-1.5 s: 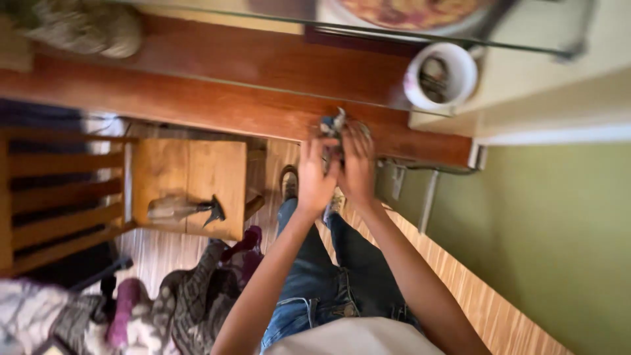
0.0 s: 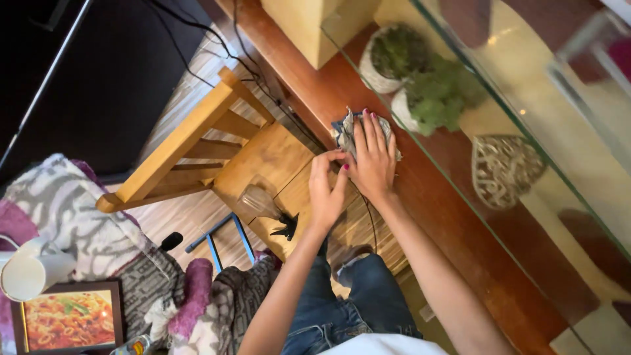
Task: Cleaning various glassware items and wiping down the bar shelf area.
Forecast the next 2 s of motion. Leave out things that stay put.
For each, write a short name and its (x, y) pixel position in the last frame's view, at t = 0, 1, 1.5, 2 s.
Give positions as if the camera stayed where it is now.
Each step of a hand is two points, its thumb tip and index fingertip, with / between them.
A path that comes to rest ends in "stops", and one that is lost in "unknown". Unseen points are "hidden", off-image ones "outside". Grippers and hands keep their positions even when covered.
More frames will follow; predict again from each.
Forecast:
crumpled gray and blue cloth: (363, 135) (334, 102) (369, 140) (392, 160)
left hand: (344, 168)/(342, 156) (335, 137)/(321, 110) (374, 182)/(361, 151) (391, 204)/(381, 176)
right hand: (349, 152)/(359, 118) (326, 115)/(326, 95) (363, 155)/(366, 131) (383, 177)/(389, 151)

